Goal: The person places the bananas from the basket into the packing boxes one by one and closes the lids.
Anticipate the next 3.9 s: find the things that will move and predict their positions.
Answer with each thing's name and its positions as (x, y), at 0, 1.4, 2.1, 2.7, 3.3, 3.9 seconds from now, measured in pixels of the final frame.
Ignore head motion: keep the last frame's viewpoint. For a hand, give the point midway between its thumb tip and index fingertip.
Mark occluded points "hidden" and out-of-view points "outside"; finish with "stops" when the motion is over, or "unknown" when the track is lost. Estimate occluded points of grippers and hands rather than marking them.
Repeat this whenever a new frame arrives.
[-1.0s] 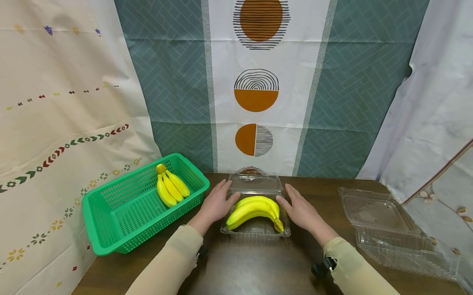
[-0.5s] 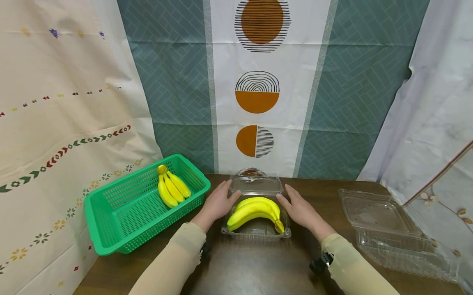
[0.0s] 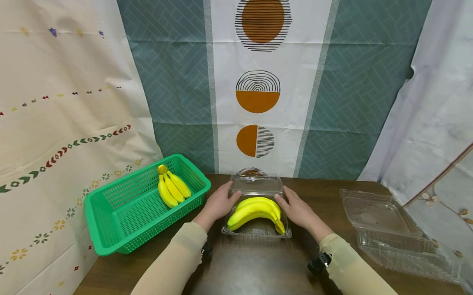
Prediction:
left hand: (234, 187) (235, 184) (233, 176) (233, 170) (232, 166) (229, 173)

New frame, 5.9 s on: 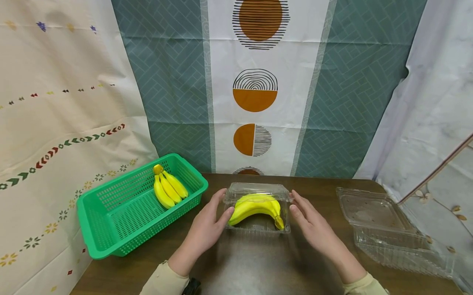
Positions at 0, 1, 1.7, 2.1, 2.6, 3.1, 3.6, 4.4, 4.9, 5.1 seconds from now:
yellow banana bunch: (256, 205) (256, 196) stops
left hand: (228, 199) (230, 204) (229, 206) (226, 206) (226, 207) (225, 211) (225, 215) stops
right hand: (290, 198) (283, 204) (281, 206) (284, 206) (284, 207) (285, 210) (284, 215) (285, 219) stops

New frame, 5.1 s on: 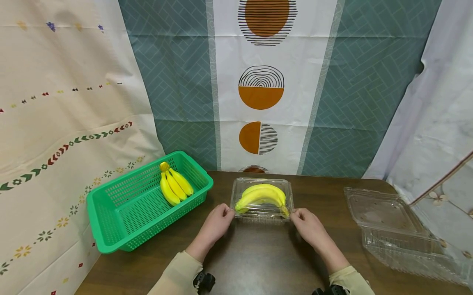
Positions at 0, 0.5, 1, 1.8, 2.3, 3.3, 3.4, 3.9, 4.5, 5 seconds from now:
left hand: (229, 216) (229, 216) (229, 216) (228, 216) (228, 210) (240, 208) (242, 210) (246, 215) stops
right hand: (292, 220) (292, 221) (290, 221) (291, 223) (291, 216) (280, 218) (279, 219) (277, 222) (275, 221) (273, 218)

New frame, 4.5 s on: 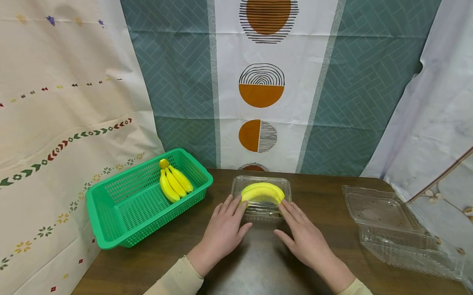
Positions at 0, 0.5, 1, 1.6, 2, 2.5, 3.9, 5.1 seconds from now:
clear plastic clamshell box: (261, 197) (259, 195) (254, 190) (250, 187) (247, 185) (244, 183) stops
yellow banana bunch: (262, 191) (260, 189) (255, 184) (250, 181) (247, 178) (246, 177) (243, 175) (242, 176)
left hand: (247, 214) (245, 212) (241, 207) (236, 202) (234, 200) (232, 197) (231, 194) (243, 198)
right hand: (275, 218) (273, 215) (268, 209) (262, 204) unknown

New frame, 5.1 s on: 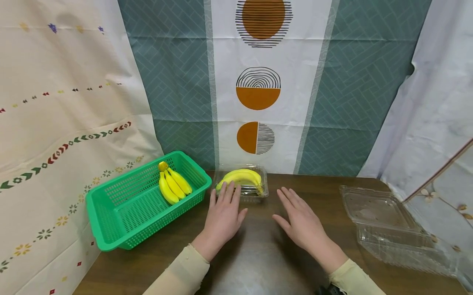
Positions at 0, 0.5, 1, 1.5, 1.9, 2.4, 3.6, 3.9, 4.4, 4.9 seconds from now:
left hand: (241, 199) (252, 200) (262, 204) (273, 206) (280, 209) unknown
right hand: (274, 205) (287, 208) (301, 211) (314, 213) (325, 215) (345, 218) (380, 228) (386, 233) (384, 243) (385, 252)

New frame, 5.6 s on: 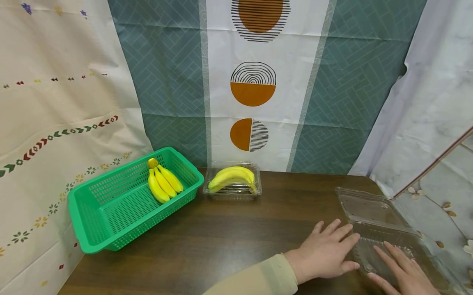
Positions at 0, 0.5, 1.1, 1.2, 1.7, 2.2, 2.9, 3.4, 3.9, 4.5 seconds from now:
clear plastic clamshell box: (384, 232) (386, 232) (385, 231) (384, 231) (377, 228) (367, 224) (351, 216) (340, 213) (329, 208) (322, 205)
right hand: (371, 258) (371, 261) (376, 261) (376, 262) (371, 260) (360, 256) (343, 250) (330, 247) (318, 244) (306, 239)

